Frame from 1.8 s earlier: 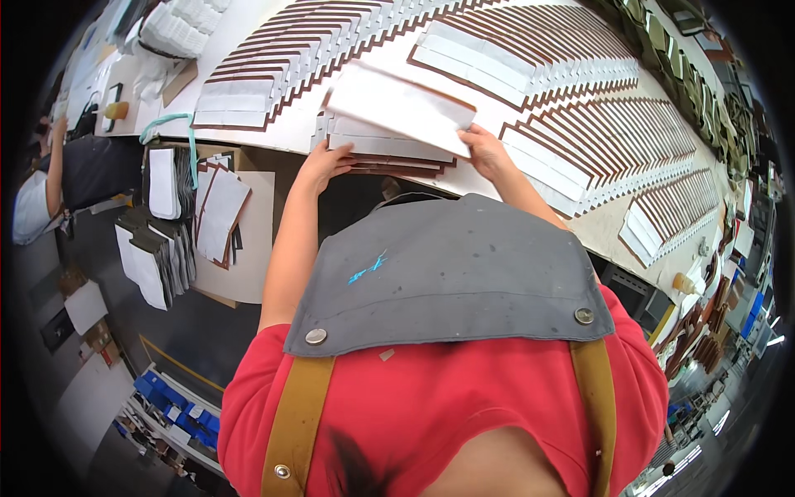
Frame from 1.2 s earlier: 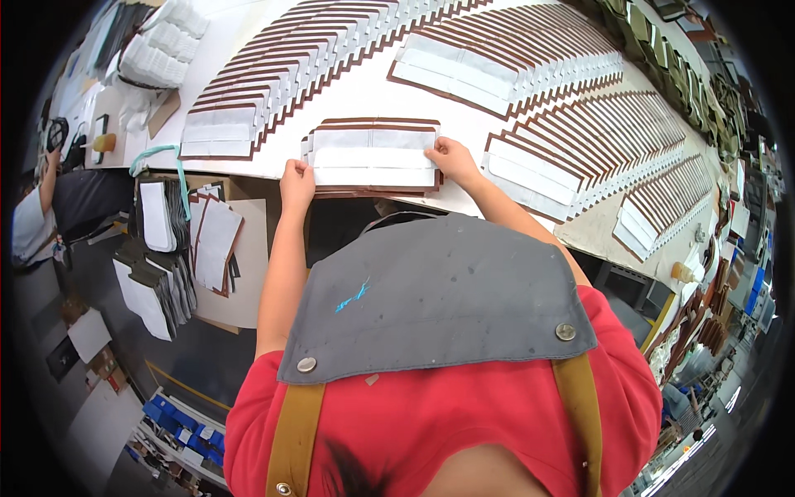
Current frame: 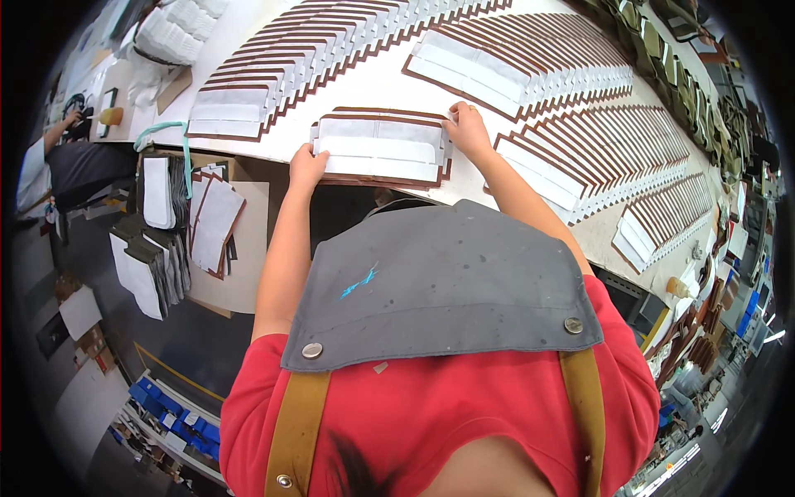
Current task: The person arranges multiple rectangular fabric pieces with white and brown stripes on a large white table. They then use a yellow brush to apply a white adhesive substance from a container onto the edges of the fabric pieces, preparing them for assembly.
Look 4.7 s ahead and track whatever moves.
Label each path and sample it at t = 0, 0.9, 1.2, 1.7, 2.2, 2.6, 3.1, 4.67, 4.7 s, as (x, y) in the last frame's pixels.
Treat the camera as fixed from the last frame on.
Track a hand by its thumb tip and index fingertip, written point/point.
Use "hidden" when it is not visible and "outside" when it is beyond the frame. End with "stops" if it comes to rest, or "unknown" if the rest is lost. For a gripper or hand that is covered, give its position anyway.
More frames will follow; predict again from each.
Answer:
white fabric piece with brown edges: (380, 149) (414, 155) (422, 154) (452, 82) stops
white fabric piece with brown edges: hidden hidden hidden (398, 152) (398, 152) (398, 152) (397, 153) (381, 164) (381, 164)
left hand: (326, 153)/(316, 152) (348, 161)/(338, 146) (352, 163)/(339, 149) (389, 68)/(380, 59) (388, 73)/(378, 65) (326, 116)/(311, 103) (326, 176)/(321, 172) (324, 182)/(322, 186) (324, 182)/(322, 186)
right hand: (447, 120)/(452, 119) (470, 150)/(468, 144) (483, 149)/(483, 144) (510, 92)/(512, 102) (504, 94)/(513, 103) (501, 106)/(503, 117) (451, 153)/(456, 150) (436, 155)/(449, 150) (438, 154)/(451, 146)

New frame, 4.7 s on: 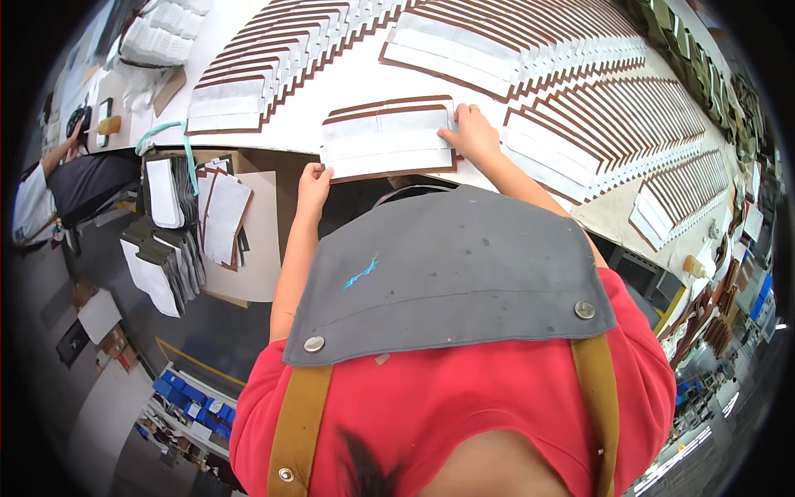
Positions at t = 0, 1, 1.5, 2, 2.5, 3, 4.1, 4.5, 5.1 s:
white fabric piece with brown edges: (388, 144) (428, 71) (431, 70) stops
left hand: (330, 166)/(328, 170) (365, 65)/(358, 63) (368, 61)/(360, 60) (393, 64)/(391, 49) (470, 105)/(488, 98) (469, 111)/(487, 97) (472, 107)/(484, 90) (419, 62)/(419, 42) (355, 69)/(344, 59)
right hand: (446, 131)/(459, 121) (493, 77)/(498, 84) (496, 78)/(501, 84) (507, 100)/(511, 99) (501, 110)/(506, 109) (502, 105)/(504, 103) (496, 116)/(497, 108) (459, 156)/(460, 156) (489, 79)/(487, 61)

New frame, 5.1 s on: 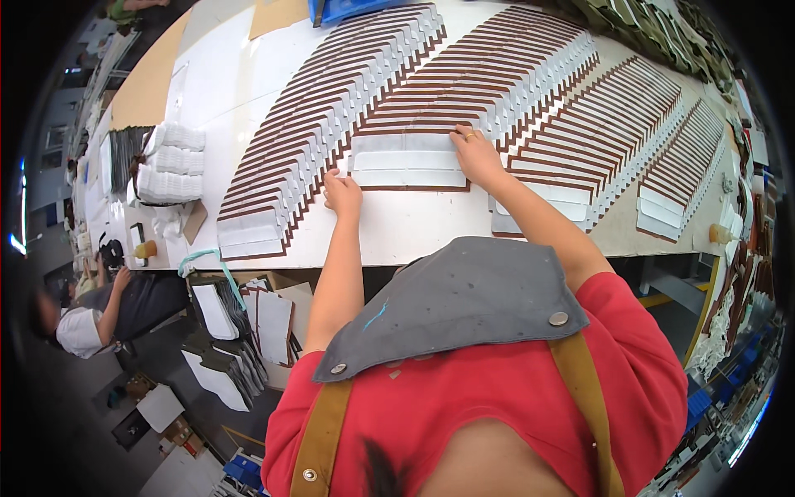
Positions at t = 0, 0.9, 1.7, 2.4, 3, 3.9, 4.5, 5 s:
white fabric piece with brown edges: (543, 210) (543, 210) (542, 208) (521, 208) hidden hidden hidden hidden
white fabric piece with brown edges: hidden hidden hidden (582, 204) (598, 175) (606, 190) (604, 192) (609, 201)
left hand: (348, 179)/(336, 172) (417, 179)/(416, 160) (514, 214)/(513, 201) (555, 203)/(531, 188) (578, 223)/(579, 205) (527, 188)/(517, 185) (532, 191)/(527, 183) (542, 180)/(538, 187)
right hand: (463, 152)/(455, 135) (474, 145)/(468, 129) (566, 147)/(565, 138) (554, 184)/(546, 195) (608, 192)/(593, 187) (623, 199)/(619, 206) (633, 202)/(629, 203) (633, 212)/(628, 211)

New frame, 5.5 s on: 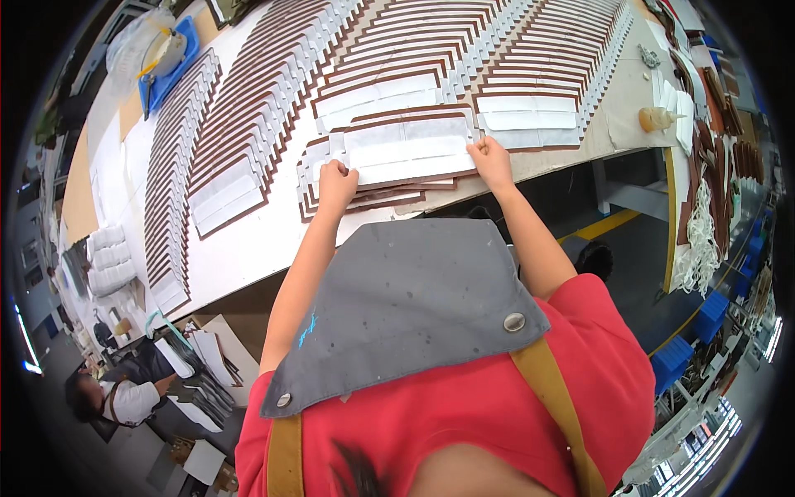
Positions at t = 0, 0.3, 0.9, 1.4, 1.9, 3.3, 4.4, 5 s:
white fabric piece with brown edges: (407, 149) (409, 153) (375, 149) (227, 217) stops
white fabric piece with brown edges: hidden hidden hidden (381, 158) (381, 158) (370, 178) (368, 169) (377, 166)
left hand: (352, 171)/(342, 177) (354, 173)/(344, 174) (327, 168)/(324, 167) (204, 237)/(200, 234) (207, 231)/(205, 230) (313, 188)/(321, 191) (322, 185)/(313, 186) (331, 181)/(316, 179)
right hand: (468, 145)/(477, 153) (470, 148)/(488, 134) (443, 131)/(449, 137) (266, 187)/(276, 190) (271, 191)/(282, 190) (426, 161)/(424, 156) (427, 150)/(440, 137) (441, 141)/(446, 135)

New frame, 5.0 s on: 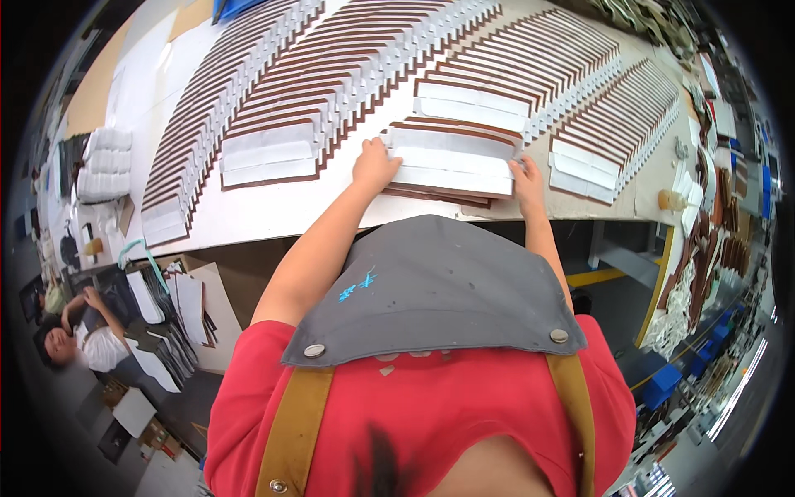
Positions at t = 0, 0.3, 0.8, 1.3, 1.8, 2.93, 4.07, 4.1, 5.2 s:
white fabric piece with brown edges: (451, 163) (475, 153) (305, 172) (278, 176) (277, 176) (256, 175) stops
white fabric piece with brown edges: hidden hidden (446, 158) (446, 158) (446, 158) (440, 162) (463, 159) (465, 160) (423, 177)
left hand: (398, 160)/(381, 153) (414, 148)/(400, 141) (249, 179)/(249, 176) (229, 175)/(225, 171) (229, 174)/(221, 170) (370, 186)/(363, 172) (366, 183)/(364, 179) (366, 182)/(363, 179) (370, 171)/(362, 169)
right hand: (510, 162)/(513, 158) (541, 159)/(544, 151) (355, 152)/(361, 156) (316, 158)/(329, 162) (318, 157)/(333, 164) (488, 173)/(501, 165) (512, 164)/(511, 156) (517, 164)/(515, 156) (479, 181)/(487, 181)

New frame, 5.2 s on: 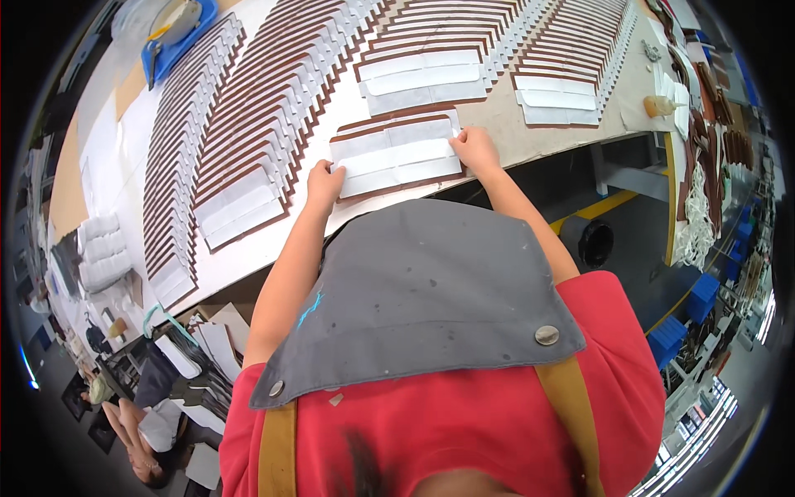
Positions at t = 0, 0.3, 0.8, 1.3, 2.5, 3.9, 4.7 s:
white fabric piece with brown edges: (396, 157) (400, 154) (310, 183) (245, 226) (248, 222) (125, 321) (125, 321)
left hand: (342, 168)/(335, 168) (348, 164)/(335, 161) (256, 211)/(243, 200) (208, 249)/(198, 239) (207, 244)/(197, 234) unknown
right hand: (454, 142)/(462, 140) (457, 138)/(471, 125) (364, 151)/(367, 146) (279, 192)/(288, 190) (276, 197)/(286, 183) unknown

